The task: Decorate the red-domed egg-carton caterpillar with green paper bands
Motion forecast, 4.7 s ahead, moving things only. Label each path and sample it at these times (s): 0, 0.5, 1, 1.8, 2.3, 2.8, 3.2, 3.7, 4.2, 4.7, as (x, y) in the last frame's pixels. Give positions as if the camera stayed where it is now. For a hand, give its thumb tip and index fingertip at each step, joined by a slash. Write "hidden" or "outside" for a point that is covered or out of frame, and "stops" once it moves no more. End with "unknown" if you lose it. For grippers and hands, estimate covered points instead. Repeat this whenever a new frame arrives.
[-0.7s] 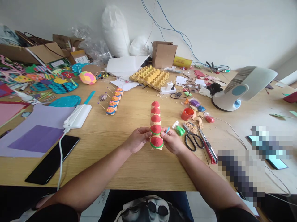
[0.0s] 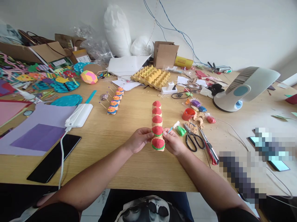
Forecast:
left hand: (153, 133)/(155, 134) (153, 133)/(155, 133) (151, 126)/(157, 131) (152, 130)/(155, 134) (151, 129)/(153, 134) (151, 129)/(154, 134) (153, 131)/(155, 132) (154, 132)/(155, 133) (151, 129)/(153, 134) (151, 128)/(153, 134)

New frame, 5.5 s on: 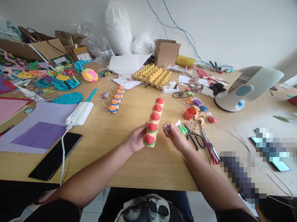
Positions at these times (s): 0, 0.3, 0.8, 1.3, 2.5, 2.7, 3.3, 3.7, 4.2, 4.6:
blue craft tool with white tip: (169, 128) (167, 131) (168, 131) (168, 131) (167, 132) stops
right hand: (170, 125)/(164, 128) (163, 130)/(162, 132) (161, 134)/(163, 133) (162, 133)/(164, 133) (162, 133)/(166, 134) (162, 133)/(164, 134) stops

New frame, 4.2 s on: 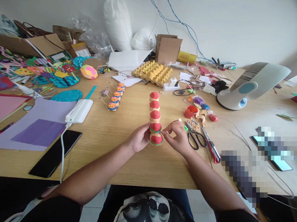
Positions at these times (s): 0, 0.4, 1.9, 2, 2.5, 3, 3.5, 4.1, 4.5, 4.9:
red-domed egg-carton caterpillar: (155, 117) (153, 115) (154, 116) (155, 117) (157, 119) (157, 120) (157, 119) (158, 120) (158, 121) (161, 123)
left hand: (152, 122)/(156, 125) (150, 121)/(155, 124) (150, 121)/(154, 125) (150, 121)/(154, 124) (151, 122)/(155, 126) (153, 123)/(157, 127) (151, 122)/(154, 125) (152, 123)/(156, 127) (153, 123)/(157, 128) (154, 125)/(157, 131)

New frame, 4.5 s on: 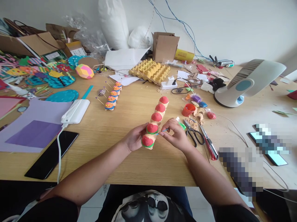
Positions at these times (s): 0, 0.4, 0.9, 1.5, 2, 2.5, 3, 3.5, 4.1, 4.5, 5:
red-domed egg-carton caterpillar: (156, 120) (158, 122) (155, 118) (154, 117) (147, 113) (151, 115) (152, 115) (152, 115) stops
left hand: (150, 122)/(154, 127) (152, 124)/(155, 130) (150, 122)/(154, 126) (149, 122)/(153, 125) (146, 119)/(150, 121) (149, 121)/(154, 125) (150, 122)/(155, 125) (151, 122)/(154, 126) (151, 124)/(156, 126) (152, 124)/(156, 128) (151, 123)/(154, 127)

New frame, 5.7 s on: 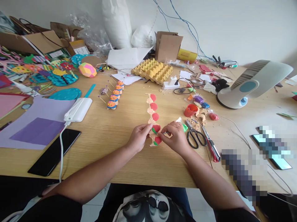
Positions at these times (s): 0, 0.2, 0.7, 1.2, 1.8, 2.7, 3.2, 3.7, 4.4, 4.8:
blue craft tool with white tip: (164, 133) (164, 132) (164, 133) (164, 132) (164, 132) (164, 132) (176, 125) (173, 129) (175, 128) (176, 128)
left hand: (153, 124)/(154, 130) (154, 124)/(154, 131) (154, 124)/(154, 131) (153, 124)/(154, 131) (155, 126)/(154, 135) (154, 126)/(152, 136) (150, 121)/(153, 125) (152, 122)/(159, 126) stops
right hand: (159, 132)/(162, 134) (159, 132)/(162, 134) (159, 132)/(163, 134) (159, 132)/(162, 135) (159, 132)/(162, 134) (158, 133)/(161, 135) (169, 124)/(171, 131) (161, 132)/(158, 131) (163, 130)/(160, 133) (163, 129)/(162, 133)

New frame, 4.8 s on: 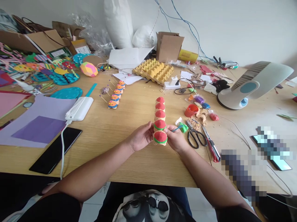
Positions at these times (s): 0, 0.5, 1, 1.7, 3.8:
left hand: (153, 123)/(159, 128) (157, 132)/(156, 134) (157, 131)/(158, 132) (156, 130)/(159, 132) (154, 127)/(157, 130)

